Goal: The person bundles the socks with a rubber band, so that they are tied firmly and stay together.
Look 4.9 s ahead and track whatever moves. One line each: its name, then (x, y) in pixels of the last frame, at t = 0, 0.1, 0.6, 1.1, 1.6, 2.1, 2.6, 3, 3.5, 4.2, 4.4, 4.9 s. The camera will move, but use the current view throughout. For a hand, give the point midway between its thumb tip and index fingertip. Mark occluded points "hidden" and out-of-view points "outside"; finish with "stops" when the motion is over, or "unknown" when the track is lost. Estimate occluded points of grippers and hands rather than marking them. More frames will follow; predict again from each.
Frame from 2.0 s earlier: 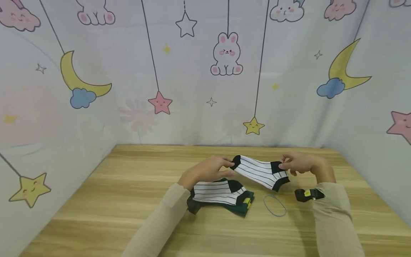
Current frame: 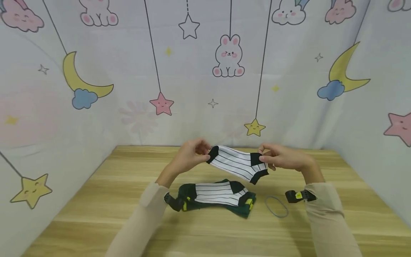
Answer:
white striped sock: (237, 163) (235, 164) (228, 169) (226, 169) (224, 173) (224, 182) (221, 186) (219, 190) stops
left hand: (207, 153) (204, 154) (198, 161) (196, 161) (197, 163) (199, 175) (195, 181) (192, 186) (190, 190) stops
right hand: (256, 158) (254, 158) (247, 162) (244, 162) (242, 164) (239, 167) (238, 173) (236, 178) (237, 183) (239, 189) stops

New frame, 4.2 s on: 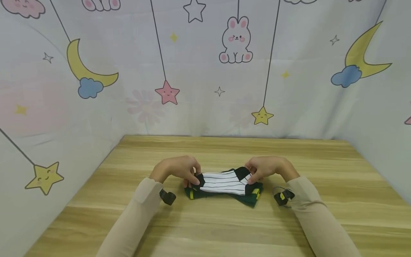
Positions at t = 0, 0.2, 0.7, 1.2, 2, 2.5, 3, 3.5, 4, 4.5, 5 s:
white striped sock: (223, 183) (224, 183) (223, 183) (223, 183) (220, 184) (221, 184) (221, 182) (220, 180) (218, 180) (215, 179) (213, 179)
stack of green and striped socks: (223, 193) (223, 193) (223, 193) (223, 193) (221, 189) (221, 188) (221, 186) (221, 184) (218, 182) (217, 180) (215, 181)
left hand: (196, 181) (196, 180) (196, 181) (195, 183) (192, 183) (192, 182) (191, 181) (191, 178) (200, 168) (211, 158) (219, 160)
right hand: (245, 180) (245, 180) (245, 182) (246, 181) (244, 183) (242, 180) (237, 169) (236, 167) (233, 161) (229, 158) (226, 159)

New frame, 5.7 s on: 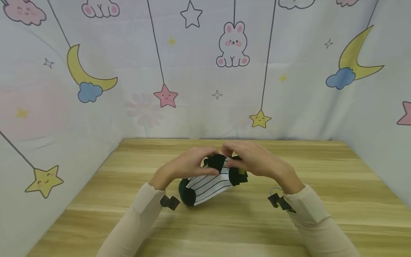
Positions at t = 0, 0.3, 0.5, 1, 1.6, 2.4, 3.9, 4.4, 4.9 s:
white striped sock: (210, 184) (209, 185) (207, 186) (206, 186) (204, 185) (204, 184) (204, 184) (202, 183) (200, 177)
stack of green and striped socks: (211, 183) (210, 185) (209, 185) (207, 185) (205, 185) (205, 184) (204, 183) (202, 182) (201, 177)
blue rubber band: (279, 198) (279, 198) (279, 198) (279, 198) (279, 198) (279, 198) (280, 197) (279, 197) (272, 190)
left hand: (217, 166) (217, 164) (217, 160) (216, 161) (216, 162) (215, 160) (215, 159) (212, 157) (208, 150)
right hand: (222, 162) (224, 161) (223, 161) (223, 161) (248, 164) (282, 190) (283, 196) (282, 195) (273, 179)

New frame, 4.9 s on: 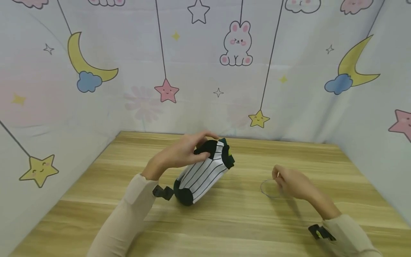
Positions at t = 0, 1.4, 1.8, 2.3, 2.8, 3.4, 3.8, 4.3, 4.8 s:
white striped sock: (201, 173) (209, 151) (212, 150) (210, 147) (206, 143) stops
stack of green and striped socks: (202, 173) (209, 151) (212, 150) (210, 147) (207, 142) stops
blue rubber band: (272, 188) (244, 138) (243, 137) (243, 135) (240, 132) (241, 128) (239, 131) (239, 129) (235, 120)
left hand: (210, 147) (206, 124) (209, 129) (209, 125) (205, 121) (204, 119) (204, 119) stops
right hand: (271, 177) (234, 126) (234, 125) (235, 123) (236, 120) (235, 118) (233, 117) (232, 121) (225, 117)

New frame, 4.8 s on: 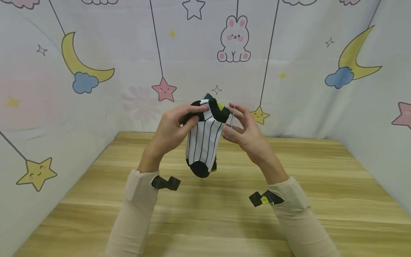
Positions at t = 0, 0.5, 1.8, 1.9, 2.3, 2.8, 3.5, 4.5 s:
white striped sock: (204, 138) (208, 145) (211, 157) (212, 158) (215, 152) (221, 146) (230, 139) (220, 149)
stack of green and striped socks: (204, 138) (209, 143) (212, 156) (213, 156) (217, 151) (222, 145) (231, 139) (221, 147)
blue rubber band: (232, 118) (229, 118) (218, 132) (219, 132) (220, 124) (219, 119) (234, 125) (224, 140)
left hand: (199, 115) (206, 120) (218, 130) (218, 128) (219, 123) (215, 120) (220, 134) (216, 134)
right hand: (222, 115) (220, 116) (208, 131) (208, 130) (214, 124) (224, 118) (237, 109) (221, 123)

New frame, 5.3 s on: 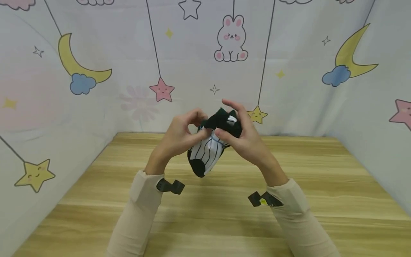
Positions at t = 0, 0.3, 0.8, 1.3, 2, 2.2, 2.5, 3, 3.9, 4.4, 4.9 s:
white striped sock: (209, 145) (205, 144) (201, 140) (203, 136) (203, 136) (202, 135) (201, 136) (200, 137) (196, 132) (191, 127) (192, 126)
stack of green and striped socks: (211, 143) (206, 142) (203, 138) (204, 136) (204, 135) (203, 135) (202, 135) (200, 136) (197, 133) (191, 129) (192, 127)
blue rubber band: (215, 139) (211, 136) (207, 133) (206, 128) (208, 125) (207, 125) (207, 125) (209, 126) (203, 126) (199, 130) (213, 143)
left hand: (206, 128) (203, 125) (195, 120) (193, 115) (200, 115) (201, 115) (202, 115) (203, 115) (192, 107) (185, 105) (183, 102)
right hand: (216, 116) (217, 116) (212, 119) (216, 117) (211, 123) (209, 126) (210, 130) (215, 131) (215, 138) (209, 142) (225, 162)

